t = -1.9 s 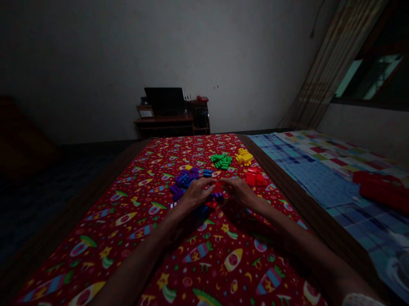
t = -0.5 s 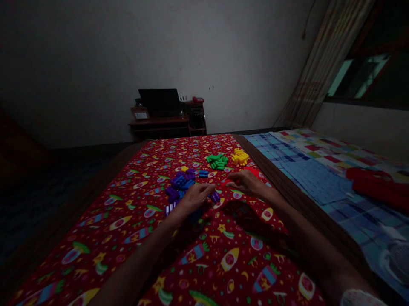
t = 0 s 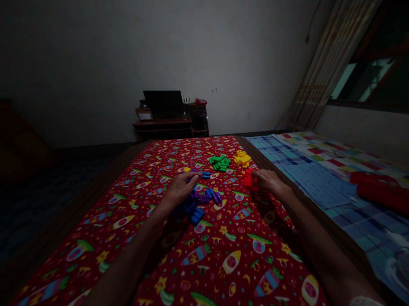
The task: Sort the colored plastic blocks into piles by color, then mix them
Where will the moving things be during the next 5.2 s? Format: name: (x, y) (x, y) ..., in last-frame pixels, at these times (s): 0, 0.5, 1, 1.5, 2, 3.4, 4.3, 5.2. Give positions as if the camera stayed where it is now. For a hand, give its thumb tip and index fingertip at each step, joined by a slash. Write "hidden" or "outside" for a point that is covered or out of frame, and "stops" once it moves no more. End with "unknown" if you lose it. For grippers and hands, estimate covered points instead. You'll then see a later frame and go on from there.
left hand: (198, 176)/(202, 177) (173, 177)/(175, 174) (165, 179)/(171, 175) (160, 178)/(167, 173) (176, 177)/(181, 177) (173, 180)/(172, 183) (180, 175)/(184, 178) (195, 218)/(200, 216)
right hand: (255, 182)/(252, 180) (211, 191)/(209, 188) (186, 173)/(183, 172) (167, 179)/(167, 181) (187, 173)/(187, 174) (240, 151)/(243, 150) (185, 219)/(184, 192) (208, 183)/(204, 182)

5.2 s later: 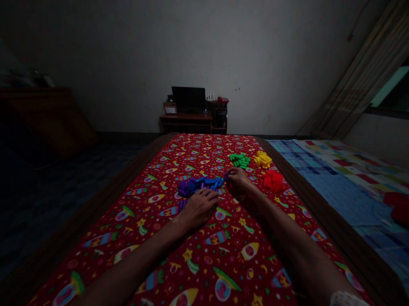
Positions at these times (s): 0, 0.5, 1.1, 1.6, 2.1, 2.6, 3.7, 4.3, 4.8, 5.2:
purple plastic block: (227, 177) (244, 178) (244, 178) hidden hidden hidden hidden hidden hidden hidden
purple plastic block: hidden (209, 194) (214, 186) (239, 173) hidden hidden hidden hidden hidden hidden
purple plastic block: hidden hidden hidden hidden hidden (225, 179) (238, 176) (242, 177) hidden hidden
left hand: (216, 205)/(221, 205) (196, 185)/(199, 185) (213, 197)/(213, 192) (216, 203)/(214, 197) (200, 193)/(200, 192) (204, 197)/(204, 189) (196, 183)/(195, 185) (195, 190)/(195, 186) (181, 190)/(182, 184) (184, 191)/(186, 184)
right hand: (228, 177)/(224, 176) (215, 195)/(209, 192) (217, 181)/(212, 181) (241, 170)/(237, 172) (238, 175)/(233, 174) (228, 184)/(225, 182) (238, 174)/(236, 175) (207, 204)/(200, 201) unknown

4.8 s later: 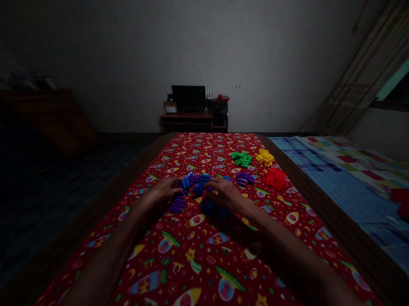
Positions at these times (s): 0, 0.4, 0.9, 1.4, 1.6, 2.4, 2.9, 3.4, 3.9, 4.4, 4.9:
purple plastic block: hidden hidden hidden hidden hidden (223, 172) (242, 176) hidden hidden hidden hidden
purple plastic block: hidden hidden hidden hidden hidden hidden (208, 178) (237, 168) hidden hidden hidden
left hand: (182, 189)/(183, 183) (185, 191)/(187, 184) (193, 179)/(191, 178) (188, 184)/(192, 176) (191, 186)/(193, 178) (208, 186)/(206, 178) (209, 181)/(205, 173) (200, 180)/(200, 178) (180, 198)/(184, 193) (181, 190)/(183, 187) (187, 188)/(189, 184)

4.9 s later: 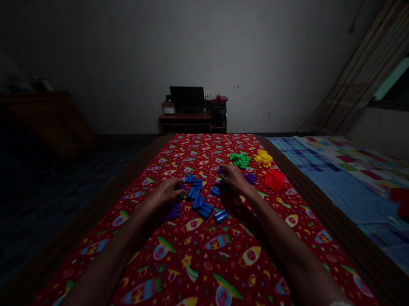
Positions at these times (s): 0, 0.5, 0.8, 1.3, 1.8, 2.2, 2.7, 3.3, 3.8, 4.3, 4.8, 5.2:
purple plastic block: (173, 212) (173, 212) (173, 212) (173, 212) (173, 212) (173, 212) (192, 196) hidden hidden hidden hidden hidden
purple plastic block: hidden hidden hidden hidden hidden (173, 198) (171, 193) (236, 174) hidden hidden hidden hidden
left hand: (184, 191)/(186, 186) (203, 182)/(203, 176) (231, 169)/(232, 168) (212, 170)/(212, 172) (192, 184)/(196, 183) (173, 198)/(176, 192) (172, 192)/(172, 189) (234, 171)/(236, 171) (232, 174)/(234, 173) (228, 185)/(231, 176) (212, 185)/(210, 184) (201, 186)/(205, 186)
right hand: (221, 175)/(219, 173) (243, 170)/(241, 173) (248, 160)/(245, 165) (245, 160)/(243, 165) (195, 217)/(192, 211) (194, 209)/(194, 210) (196, 201)/(187, 191) (249, 174)/(243, 175) (251, 166)/(248, 174) (246, 166)/(245, 176) (230, 170)/(228, 176) (198, 222)/(195, 202)

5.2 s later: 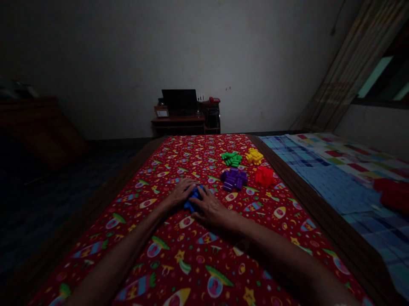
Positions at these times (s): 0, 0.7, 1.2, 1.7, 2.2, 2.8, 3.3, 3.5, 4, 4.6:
blue plastic block: hidden hidden hidden hidden hidden hidden (209, 232) (209, 232) (230, 199) (253, 196)
left hand: (194, 186)/(199, 185) (196, 204)/(200, 195) (197, 204)/(202, 198) (209, 212)/(217, 205) (202, 210)/(208, 202) (202, 210)/(207, 199) (201, 207)/(206, 197) stops
right hand: (191, 220)/(188, 201) (243, 212)/(240, 210) (208, 236)/(204, 223) (252, 206)/(245, 202) (235, 212)/(228, 209) (219, 235)/(210, 219) (250, 203)/(243, 196) (224, 225)/(219, 215) (239, 205)/(235, 200) (265, 202)/(260, 198)

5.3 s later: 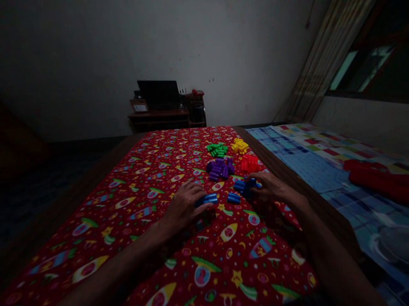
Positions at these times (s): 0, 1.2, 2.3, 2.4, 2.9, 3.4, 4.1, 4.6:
blue plastic block: (210, 199) (238, 181) hidden hidden hidden hidden hidden hidden
blue plastic block: hidden (195, 199) (198, 202) (199, 203) (209, 209) (221, 192) hidden hidden
blue plastic block: hidden (178, 207) hidden hidden hidden hidden (219, 197) (238, 189)
left hand: (213, 206)/(210, 200) (234, 195)/(240, 185) (199, 206)/(202, 195) (199, 207)/(202, 197) (209, 210)/(209, 198) (202, 205)/(202, 199) (217, 197)/(220, 190) (232, 190)/(238, 180)
right hand: (251, 188)/(245, 184) (250, 184)/(253, 190) (234, 193)/(231, 184) (240, 189)/(240, 184) (219, 214)/(212, 210) (229, 197)/(228, 195) (257, 175)/(259, 182) (255, 179)/(252, 183)

